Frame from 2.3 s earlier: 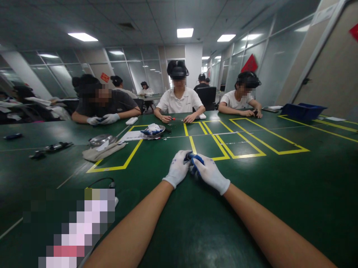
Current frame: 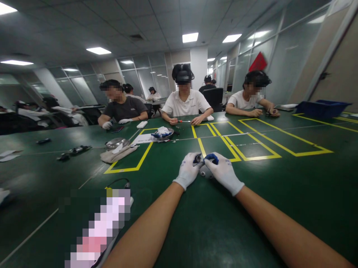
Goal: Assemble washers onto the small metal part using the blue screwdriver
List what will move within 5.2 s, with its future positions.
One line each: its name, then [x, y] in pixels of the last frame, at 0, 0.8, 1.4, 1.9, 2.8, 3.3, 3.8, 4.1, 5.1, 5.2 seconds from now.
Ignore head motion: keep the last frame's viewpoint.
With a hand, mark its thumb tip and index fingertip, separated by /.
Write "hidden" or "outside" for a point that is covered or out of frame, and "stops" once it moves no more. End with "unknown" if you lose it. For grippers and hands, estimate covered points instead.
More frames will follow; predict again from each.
blue screwdriver: [210, 157] [209, 158] [211, 158] [210, 157] [245, 165] hidden hidden hidden [212, 157] [213, 158]
small black part with metal ring: [198, 159] [201, 160] hidden hidden hidden hidden hidden [189, 153] [200, 159] [201, 160]
left hand: [203, 163]/[201, 155] [201, 165]/[205, 154] [202, 165]/[206, 154] [201, 164]/[205, 153] [126, 152]/[127, 151] unknown
right hand: [206, 160]/[206, 163] [203, 159]/[203, 162] [202, 158]/[204, 163] [203, 157]/[205, 162] [242, 168]/[241, 166] [221, 200]/[213, 198] [206, 178]/[201, 175] [209, 172]/[203, 168] [209, 159]/[210, 157] [209, 161]/[209, 158]

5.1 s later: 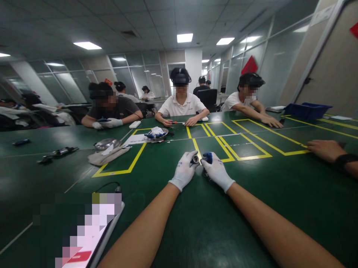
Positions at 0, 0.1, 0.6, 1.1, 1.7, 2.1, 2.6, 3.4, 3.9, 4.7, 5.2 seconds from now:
blue screwdriver: [206, 157] [207, 159] [203, 160] [203, 160] [203, 159] [203, 160] [203, 162] [199, 165] stops
left hand: [198, 163]/[198, 152] [200, 164]/[199, 157] [196, 162]/[195, 156] [196, 163]/[193, 158] [197, 164]/[198, 153] [196, 163]/[196, 157] [198, 163]/[199, 155] [192, 163]/[197, 156] [194, 164]/[197, 157] [192, 163]/[195, 157] [191, 163]/[194, 157]
right hand: [204, 159]/[205, 157] [204, 161]/[204, 159] [203, 162]/[197, 158] [201, 163]/[198, 159] [202, 161]/[199, 157] [201, 162]/[198, 159] [201, 163]/[197, 160] [197, 167]/[193, 161] [198, 166]/[195, 161] [196, 168]/[193, 162] [194, 168]/[193, 165]

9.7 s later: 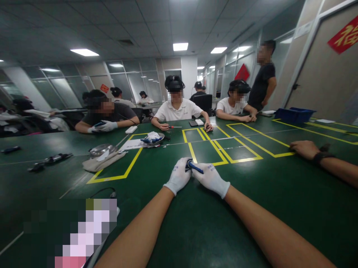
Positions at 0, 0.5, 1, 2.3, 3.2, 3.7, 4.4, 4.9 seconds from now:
right hand: [193, 169]/[189, 170] [192, 170]/[189, 170] [192, 170]/[189, 171] [193, 171]/[189, 171] [192, 173]/[190, 171] [191, 175]/[190, 169] [190, 171]/[187, 169] [188, 175]/[191, 173]

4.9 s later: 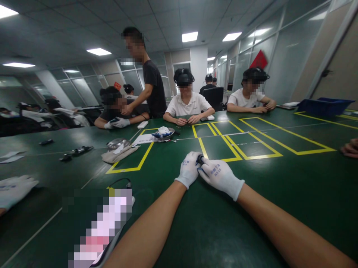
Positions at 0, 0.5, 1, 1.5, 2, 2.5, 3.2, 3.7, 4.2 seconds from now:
blue screwdriver: [204, 163] [213, 157] [211, 158] [212, 158] [212, 158] [221, 154] [241, 164] [229, 165] [217, 166]
left hand: [198, 163]/[203, 156] [203, 161]/[205, 155] [203, 163]/[207, 154] [205, 164]/[209, 154] [204, 164]/[209, 154] [202, 155]/[203, 149] [107, 160]/[108, 158] [82, 175]/[83, 174] unknown
right hand: [200, 169]/[202, 167] [209, 158]/[208, 160] [205, 159]/[207, 163] [205, 158]/[207, 164] [206, 158]/[207, 163] [218, 154]/[218, 156] [240, 167]/[236, 164] [240, 191]/[232, 186] [214, 167]/[216, 168]

